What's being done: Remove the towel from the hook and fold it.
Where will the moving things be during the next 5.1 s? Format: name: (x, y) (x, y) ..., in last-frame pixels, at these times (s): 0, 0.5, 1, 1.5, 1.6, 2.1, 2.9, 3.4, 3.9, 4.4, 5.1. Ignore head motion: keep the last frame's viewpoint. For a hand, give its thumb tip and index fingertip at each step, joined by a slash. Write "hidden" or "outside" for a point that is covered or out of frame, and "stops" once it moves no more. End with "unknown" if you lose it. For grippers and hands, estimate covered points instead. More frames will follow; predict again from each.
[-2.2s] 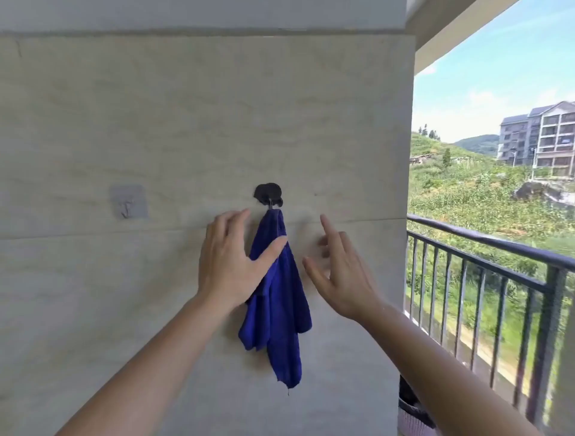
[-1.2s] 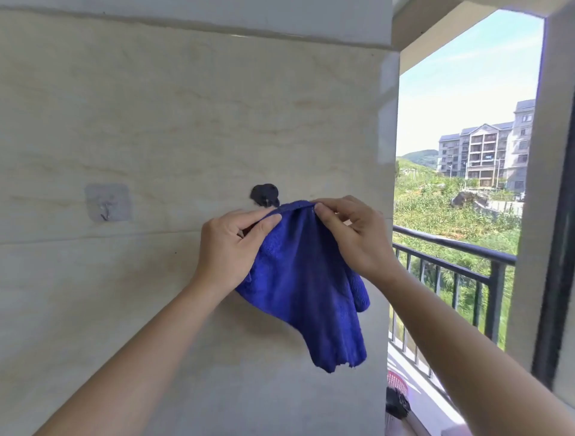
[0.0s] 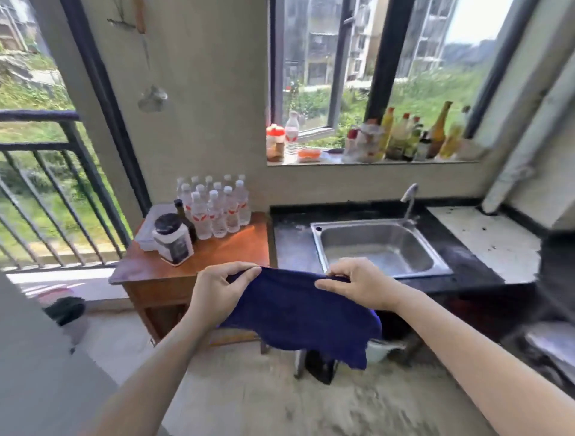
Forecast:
blue towel: (301, 310) (492, 315) outside outside outside outside outside outside outside outside outside
left hand: (256, 273)/(260, 273) (488, 266)/(494, 270) outside outside outside outside outside outside outside outside outside
right hand: (318, 283)/(333, 293) (554, 304)/(550, 313) outside outside outside outside outside outside outside outside outside

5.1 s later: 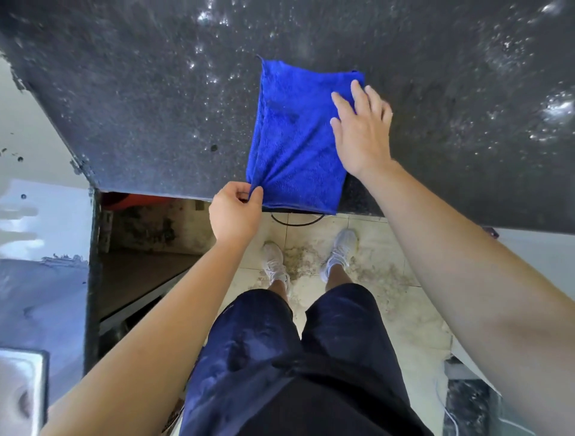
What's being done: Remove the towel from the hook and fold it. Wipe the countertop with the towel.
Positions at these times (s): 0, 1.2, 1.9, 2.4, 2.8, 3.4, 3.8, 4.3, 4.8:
blue towel: (301, 139) (299, 138) (300, 127) (308, 168) (304, 160) (274, 162) (284, 167) (342, 172) (525, 210)
left hand: (256, 186)/(252, 187) (259, 166)/(251, 163) (278, 165)/(279, 135) (304, 189)/(306, 155) (290, 174)/(285, 146) (244, 174)/(239, 139) (268, 173)/(280, 139) (302, 169)/(312, 115) (487, 181)/(496, 176)
right hand: (337, 120)/(342, 96) (348, 180)/(343, 176) (343, 151)/(350, 146) (349, 190)/(343, 187) (344, 163)/(338, 141) (296, 169)/(290, 158) (288, 188)/(306, 168) (349, 181)/(352, 177) (567, 215)/(569, 192)

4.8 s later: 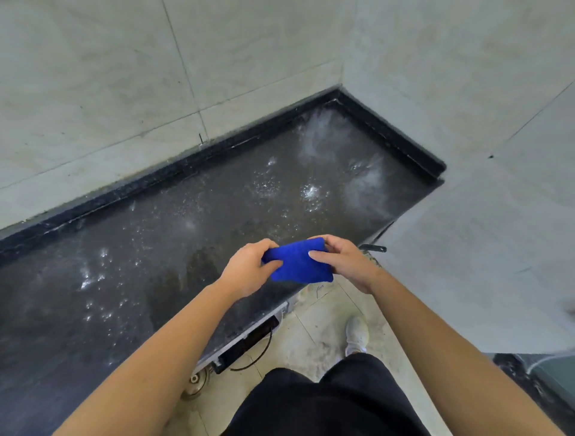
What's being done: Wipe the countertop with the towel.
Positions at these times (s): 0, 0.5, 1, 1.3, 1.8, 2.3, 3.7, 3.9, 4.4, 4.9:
blue towel: (300, 262) (430, 169) (401, 190) (368, 160) (403, 178) (397, 194) (387, 211) (383, 196) (346, 138) (382, 160)
left hand: (277, 262)/(279, 256) (354, 217)/(337, 198) (363, 217)/(349, 207) (358, 222)/(347, 210) (358, 222)/(346, 209) (358, 223)/(346, 210) (355, 219)/(346, 210) (357, 220)/(347, 211) (341, 182)/(329, 179) (343, 163)/(326, 159)
right hand: (311, 253)/(305, 243) (428, 171)/(426, 162) (395, 193)/(399, 182) (362, 164)/(370, 151) (399, 181)/(405, 169) (391, 202)/(395, 186) (384, 220)/(384, 203) (378, 202)/(380, 187) (343, 144)/(344, 131) (379, 167)/(381, 152)

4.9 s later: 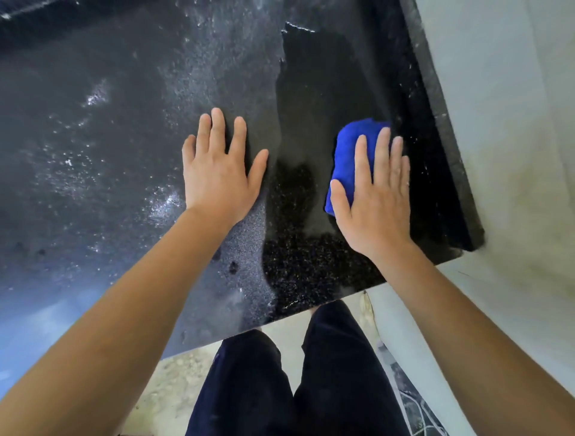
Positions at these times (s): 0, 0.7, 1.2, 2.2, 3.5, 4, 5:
blue towel: (358, 166) (377, 174) (322, 55) (249, 49) (228, 7) outside outside
left hand: (260, 152)/(232, 120) (263, 156)/(234, 118) (251, 143)/(231, 118) (193, 100)/(148, 58) stops
right hand: (340, 182)/(368, 142) (359, 187)/(390, 151) (303, 70)/(333, 27) (240, 64)/(253, 19) (223, 26)/outside outside outside

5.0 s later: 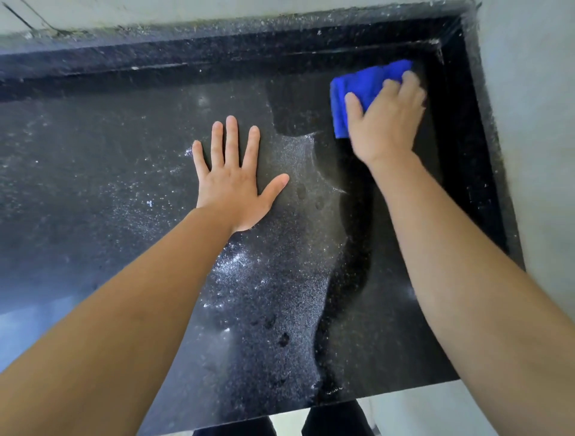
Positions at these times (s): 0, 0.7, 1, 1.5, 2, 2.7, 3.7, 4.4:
blue towel: (368, 97) (305, 118) (280, 190) (251, 82) (230, 86) (239, 88) (201, 212) (205, 227)
left hand: (283, 173)/(251, 126) (228, 192)/(193, 141) (203, 198)/(153, 154) (205, 201)/(152, 152) (207, 202)/(153, 150) (157, 227)/(117, 177) (153, 256)/(108, 192) (131, 266)/(95, 209)
right hand: (351, 95)/(387, 88) (294, 121)/(323, 93) (276, 203)/(294, 167) (229, 68)/(268, 75) (210, 93)/(232, 63) (215, 93)/(242, 71) (200, 231)/(204, 203) (203, 248)/(207, 218)

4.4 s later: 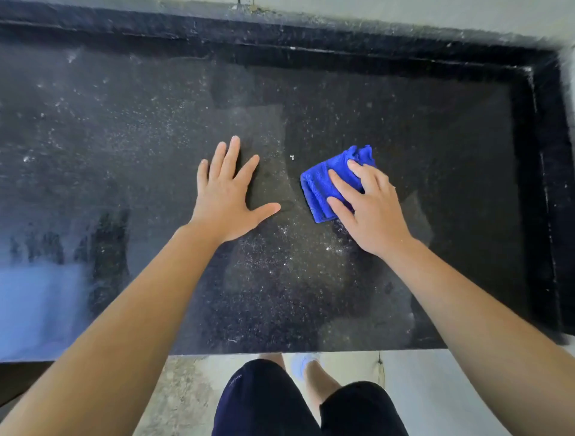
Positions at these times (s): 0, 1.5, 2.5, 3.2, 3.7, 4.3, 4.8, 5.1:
blue towel: (337, 183) (412, 241) (403, 152) (454, 196) (424, 319) (417, 290) (433, 315) (301, 315)
left hand: (279, 204)/(253, 153) (316, 246)/(285, 219) (280, 234)/(260, 215) (338, 333)/(304, 281) (342, 334)/(307, 282) (341, 335)/(309, 282) (258, 328)/(237, 290) (226, 317)/(202, 287)
right hand: (335, 200)/(335, 178) (408, 257)/(411, 234) (394, 163)/(400, 140) (444, 209)/(452, 187) (426, 345)/(417, 311) (394, 315)/(399, 287) (413, 335)/(416, 297) (295, 345)/(285, 312)

